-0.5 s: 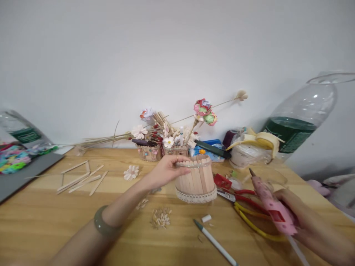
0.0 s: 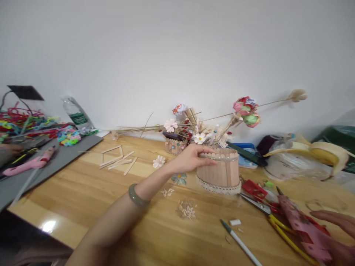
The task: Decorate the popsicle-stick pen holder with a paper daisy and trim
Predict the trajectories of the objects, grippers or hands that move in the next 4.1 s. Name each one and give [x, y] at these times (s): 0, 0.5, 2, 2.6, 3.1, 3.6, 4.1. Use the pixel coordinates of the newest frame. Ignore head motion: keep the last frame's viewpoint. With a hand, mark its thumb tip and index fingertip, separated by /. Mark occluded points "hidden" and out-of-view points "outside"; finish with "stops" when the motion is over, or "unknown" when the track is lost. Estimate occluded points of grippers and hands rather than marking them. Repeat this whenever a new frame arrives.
popsicle-stick pen holder with lace trim: [219, 171] [217, 166] [215, 160] [219, 166] [226, 175] [223, 184] [223, 185]
left hand: [218, 164]/[222, 159] [217, 157]/[219, 151] [212, 150]/[218, 147] [220, 157]/[224, 152] [227, 166]/[230, 161] [228, 175]/[231, 172] [228, 178]/[229, 173]

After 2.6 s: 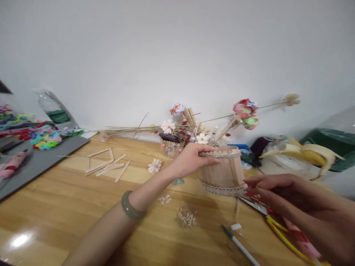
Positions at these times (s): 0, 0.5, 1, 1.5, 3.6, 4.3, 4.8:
popsicle-stick pen holder with lace trim: [222, 171] [230, 180] [227, 190] [227, 192] [215, 167] stops
short wooden stick offcut: [237, 208] [237, 208] [237, 208] [237, 208] [237, 208] [237, 213] [234, 189]
left hand: [223, 162]/[226, 156] [231, 172]/[233, 166] [232, 180]/[233, 176] [232, 184]/[232, 178] [208, 155]/[208, 150] [205, 157]/[206, 151] [204, 157]/[205, 152]
right hand: [258, 187]/[254, 190] [260, 186]/[248, 176] [258, 190]/[250, 184] [254, 194]/[251, 180] [274, 178]/[272, 175] [250, 211]/[244, 217] [244, 191]/[245, 196]

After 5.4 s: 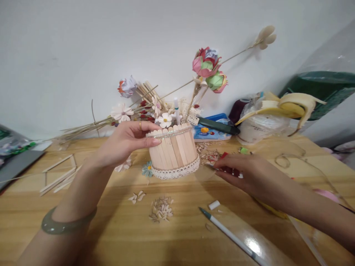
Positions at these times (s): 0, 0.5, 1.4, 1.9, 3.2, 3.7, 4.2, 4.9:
popsicle-stick pen holder with lace trim: [174, 151] [173, 152] [171, 149] [169, 149] [171, 154] [168, 150] [166, 150] [163, 151]
white craft pen with green tip: [231, 236] [226, 224] [241, 224] hidden [229, 214] stops
right hand: [220, 169]/[215, 172] [222, 202]/[219, 202] [220, 202]/[213, 192] [213, 202]/[205, 203] [214, 202]/[208, 191] unknown

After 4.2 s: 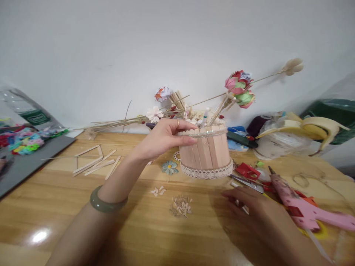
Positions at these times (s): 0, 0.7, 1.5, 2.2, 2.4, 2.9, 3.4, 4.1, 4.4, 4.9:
popsicle-stick pen holder with lace trim: [205, 151] [204, 152] [202, 154] [204, 157] [206, 160] [215, 167] [213, 167] stops
tiny wooden petal piece: hidden hidden hidden [178, 214] [211, 208] [235, 163] [218, 156] [227, 154] [220, 156] [218, 159]
left hand: [199, 142]/[201, 133] [200, 141]/[202, 133] [201, 141]/[203, 134] [202, 144]/[206, 136] [205, 148]/[209, 139] [211, 155]/[216, 145] stops

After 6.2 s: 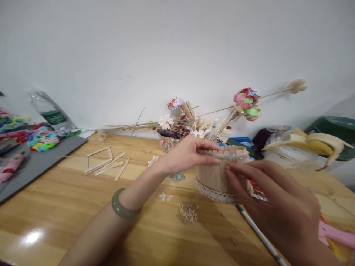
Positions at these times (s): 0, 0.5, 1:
left hand: [222, 163]/[225, 154] [221, 163]/[226, 153] [220, 156]/[224, 148]
right hand: [232, 172]/[231, 167] [231, 185]/[225, 174] [203, 223]/[188, 224]

